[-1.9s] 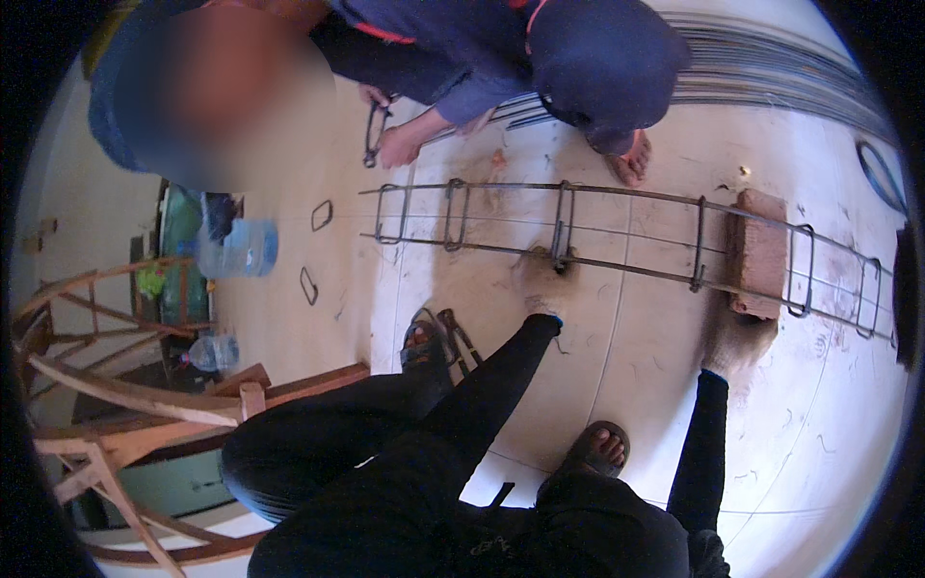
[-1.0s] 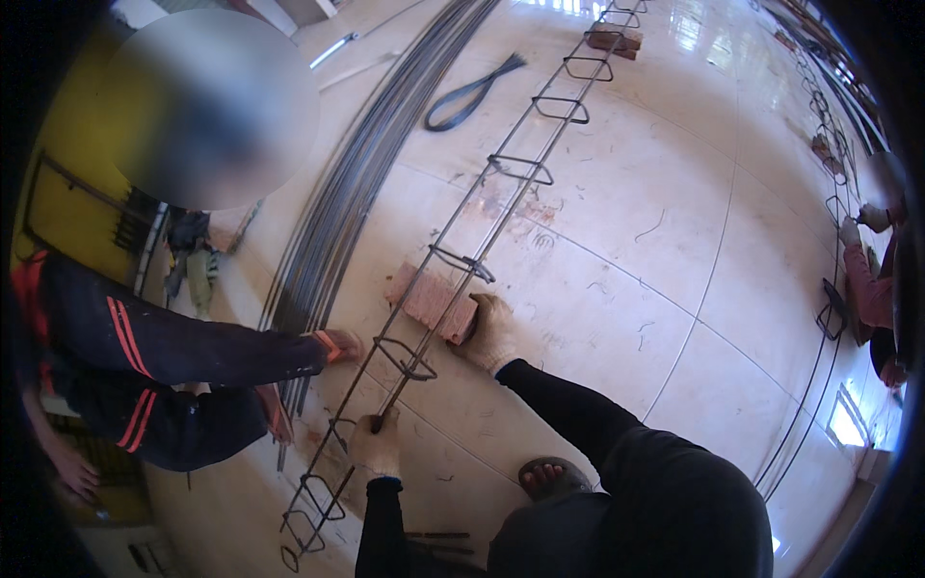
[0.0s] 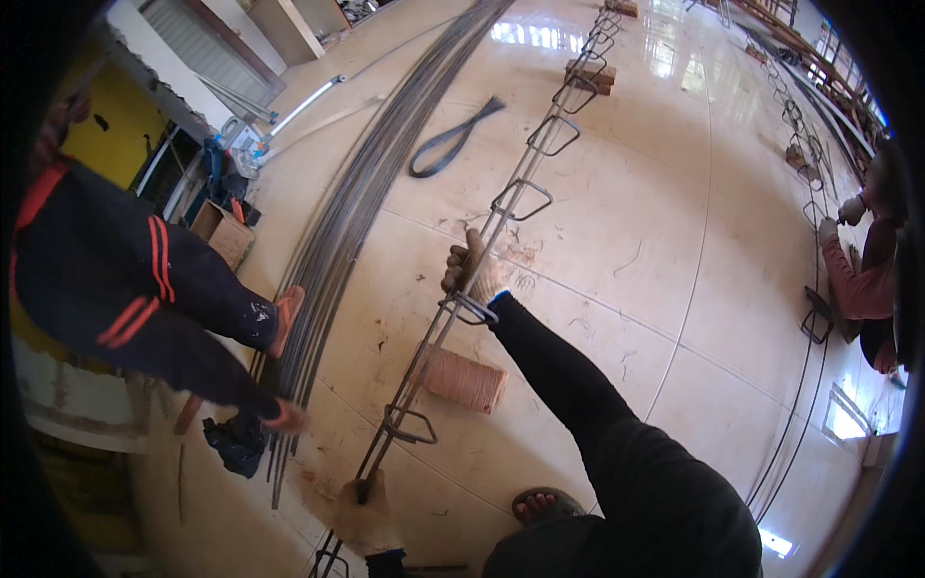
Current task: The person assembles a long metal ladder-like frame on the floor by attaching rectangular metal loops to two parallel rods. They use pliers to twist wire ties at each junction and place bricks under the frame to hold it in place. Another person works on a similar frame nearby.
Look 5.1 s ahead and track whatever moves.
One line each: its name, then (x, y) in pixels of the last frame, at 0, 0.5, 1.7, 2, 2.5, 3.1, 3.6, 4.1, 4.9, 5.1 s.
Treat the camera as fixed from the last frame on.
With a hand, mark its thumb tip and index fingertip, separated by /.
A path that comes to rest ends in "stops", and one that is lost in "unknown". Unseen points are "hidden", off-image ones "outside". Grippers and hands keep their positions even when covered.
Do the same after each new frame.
long rebar frame with rectangular loops: (480, 260) (492, 263) (475, 277) (475, 271) (476, 268) (494, 263) (489, 251) (497, 248) (523, 267) (517, 253)
left hand: (377, 477)/(365, 489) (354, 508)/(345, 514) (334, 495)/(328, 505) (344, 492)/(343, 505) (367, 482)/(371, 507) (372, 486)/(367, 504) (373, 499)/(371, 513) (381, 513)/(383, 526) (386, 502)/(379, 514) (390, 497)/(385, 510)
right hand: (476, 228)/(460, 250) (452, 258)/(449, 279) (471, 286)/(484, 299) (481, 291)/(490, 305) (472, 289)/(475, 304) (514, 272)/(471, 254) (507, 282)/(462, 241) (515, 289)/(461, 244) (544, 297)/(504, 260) (530, 283)/(488, 251)

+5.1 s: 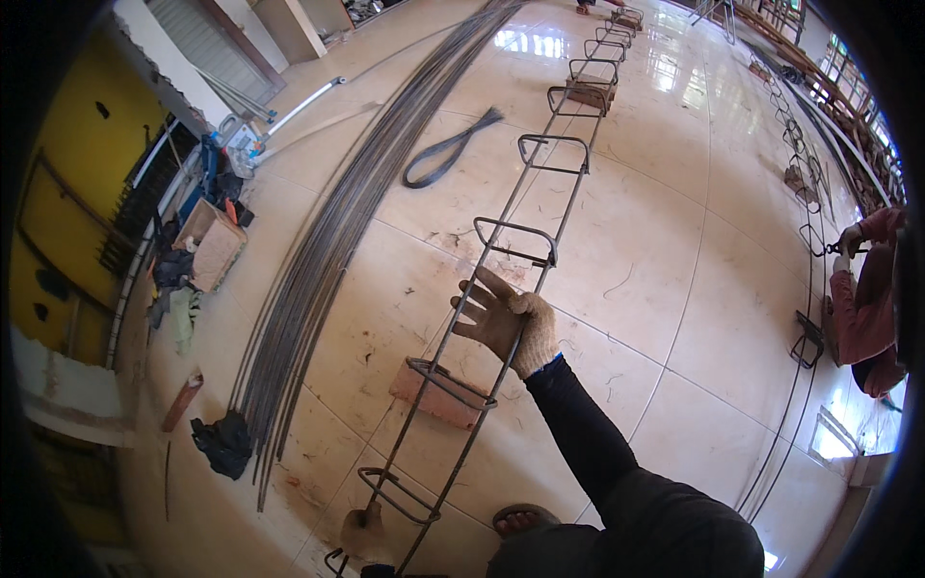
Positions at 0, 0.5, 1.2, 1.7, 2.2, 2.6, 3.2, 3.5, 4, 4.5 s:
long rebar frame with rectangular loops: (506, 272) (513, 271) (506, 289) (508, 286) (504, 274) (498, 289) (440, 400) (408, 454) (395, 466) (410, 419)
left hand: (373, 506)/(368, 519) (386, 495)/(378, 508) (364, 496)/(357, 509) (367, 497)/(360, 510) (354, 490)/(347, 502) (366, 479)/(358, 494) (370, 461)/(363, 469) (365, 485)/(349, 482) outside/(356, 574) outside
right hand: (517, 305)/(476, 271) (518, 293)/(485, 273) (522, 313)/(515, 296) (522, 314)/(508, 294) (518, 301)/(496, 272) (511, 297)/(488, 273) (511, 294)/(501, 290) (512, 288)/(503, 297) (515, 286)/(502, 301) (506, 298)/(490, 313)

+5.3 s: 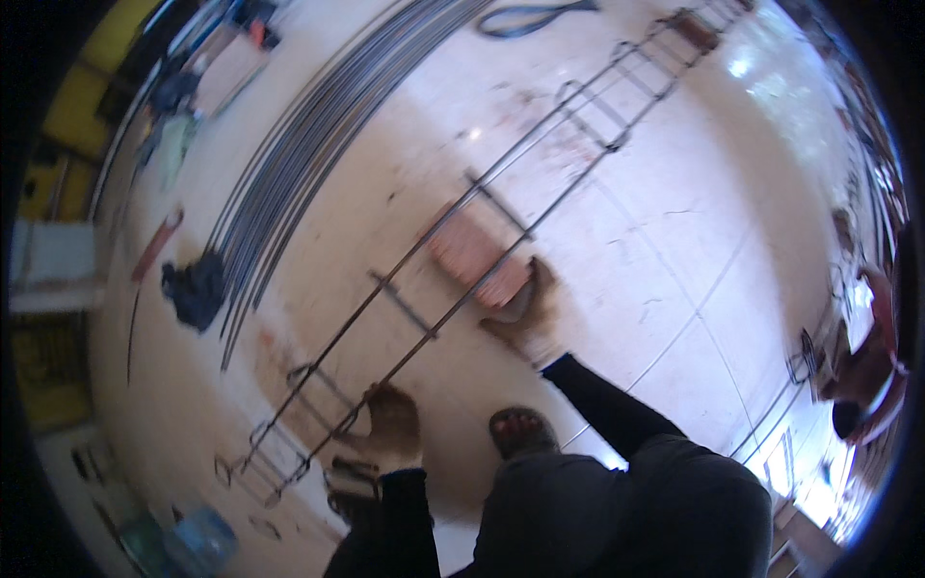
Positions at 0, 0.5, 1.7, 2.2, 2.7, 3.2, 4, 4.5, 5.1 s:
long rebar frame with rectangular loops: (491, 224) (515, 171) (553, 145) (553, 145) (553, 145) (553, 145) (553, 145) (644, 65) (647, 30)
red brick: (474, 256) (486, 260) (658, 340) (751, 338) (758, 326) (758, 326) hidden hidden hidden
brick with grey mortar stains: hidden hidden (521, 296) (651, 314) (668, 303) (720, 299) stops
left hand: (329, 426)/(357, 392) (314, 399)/(340, 385) (545, 323)/(488, 298) (650, 325)/(626, 290) (358, 341)/(334, 269) (423, 303)/(387, 244) (575, 181)/(561, 148) (677, 103)/(651, 101) (634, 42)/(621, 59)
right hand: (488, 314)/(540, 255) (480, 295)/(530, 258) (611, 364)/(654, 338) (645, 341)/(699, 338) (646, 323)/(686, 293) (676, 351)/(704, 323) (698, 138)/(708, 135) (705, 62)/(728, 61) (692, 62)/(716, 63)

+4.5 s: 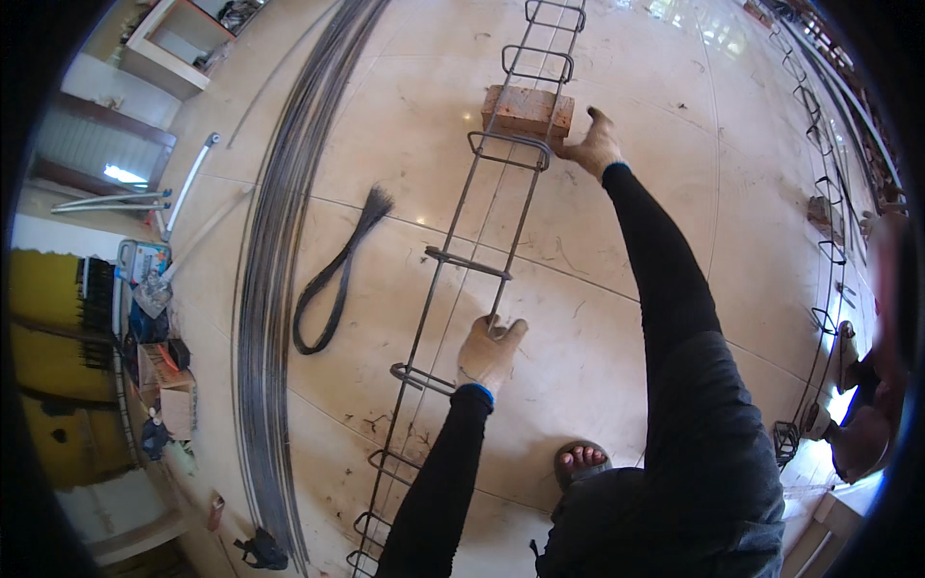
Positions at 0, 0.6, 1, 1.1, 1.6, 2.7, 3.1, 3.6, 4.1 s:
long rebar frame with rectangular loops: (471, 253) (450, 191) (452, 169) (452, 181) (474, 209) (547, 225) (486, 249) (467, 245) (436, 262)
speckled red-brown brick: (528, 108) (537, 125) (634, 213) (654, 233) (668, 231) stops
chipped red-brown brick: (525, 129) (529, 139) (622, 228) (641, 246) (652, 256) stops
left hand: (519, 322)/(491, 325) (420, 298)/(419, 334) (398, 329)/(399, 354) (390, 350)/(393, 374) (395, 453)/(396, 457) (487, 465)/(461, 435) (415, 456)/(399, 445) (376, 414)/(385, 415) (364, 420)/(356, 415)
right hand: (559, 148)/(592, 109) (540, 165)/(575, 131) (624, 255)/(670, 232) (643, 273)/(688, 252) (636, 284)/(675, 257) (535, 254)/(532, 258) (505, 286)/(516, 277) (482, 241)/(497, 241) (457, 241)/(476, 232)

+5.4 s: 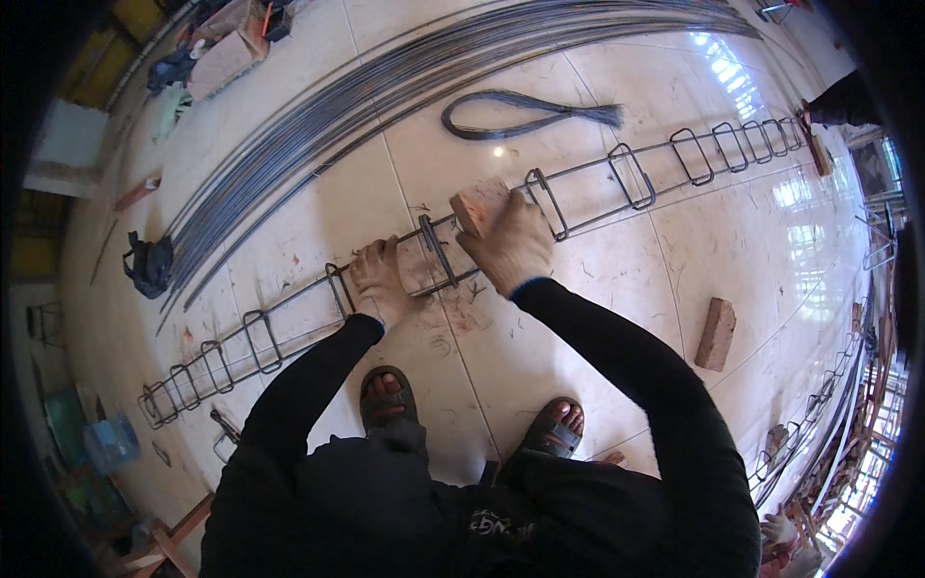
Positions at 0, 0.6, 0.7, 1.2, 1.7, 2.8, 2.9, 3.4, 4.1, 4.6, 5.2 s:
long rebar frame with rectangular loops: (460, 243) (459, 253) (456, 255) (427, 270) stops
red brick: hidden hidden hidden hidden hidden (201, 404) (199, 403) (204, 367) (205, 376) stops
left hand: (423, 299)/(390, 237) (432, 300)/(394, 239) (434, 299)/(396, 243) (491, 387)/(496, 378) (524, 395)/(530, 366) (209, 412)/(212, 410) (207, 412)/(210, 409) (229, 376)/(201, 389) (265, 454)/(267, 470) (276, 451)/(259, 469) (368, 317)/(323, 274)
right hand: (474, 240)/(520, 206) (490, 257)/(529, 214) (548, 321)/(585, 288) (600, 438)/(617, 430) (616, 363)/(631, 356) (427, 327)/(435, 319) (429, 327)/(438, 318) (435, 331)/(440, 315) (447, 335)/(447, 319) (496, 337)/(493, 315) (571, 404)/(581, 395)

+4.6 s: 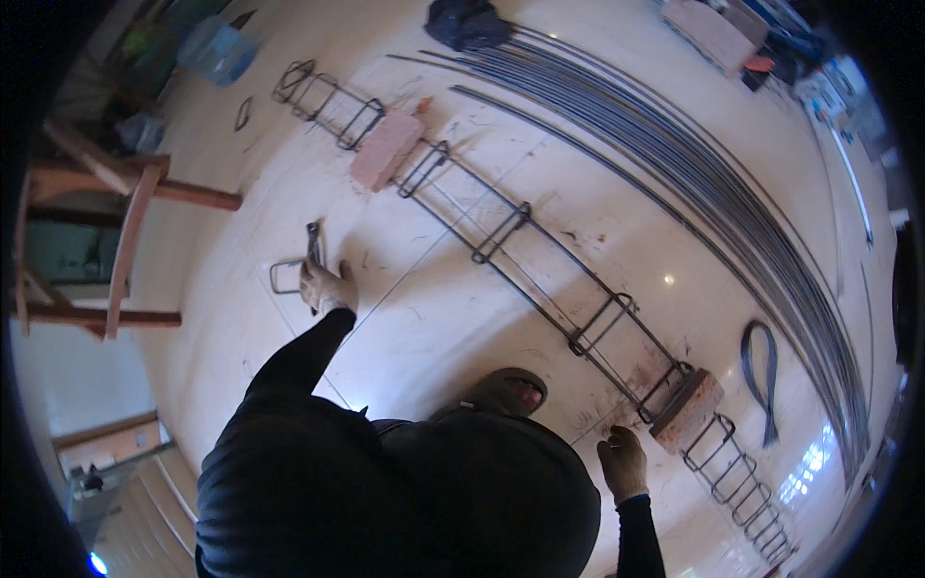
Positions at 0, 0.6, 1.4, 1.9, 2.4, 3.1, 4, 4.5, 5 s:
chipped red-brown brick: (632, 574) (632, 574) (632, 566) (636, 567) (726, 535) (765, 502) (767, 516) stops
left hand: (349, 266)/(316, 255) (588, 344)/(617, 287) (614, 335)/(663, 302) (674, 506)/(702, 495) (672, 502)/(697, 483) stops
right hand: (600, 446)/(613, 431) (554, 513)/(560, 513) (617, 560)/outside (627, 562)/(619, 572) (707, 538)/(721, 551) (749, 499)/(760, 507) (757, 504)/(760, 512) (753, 488)/(753, 485) (744, 490)/(747, 488)

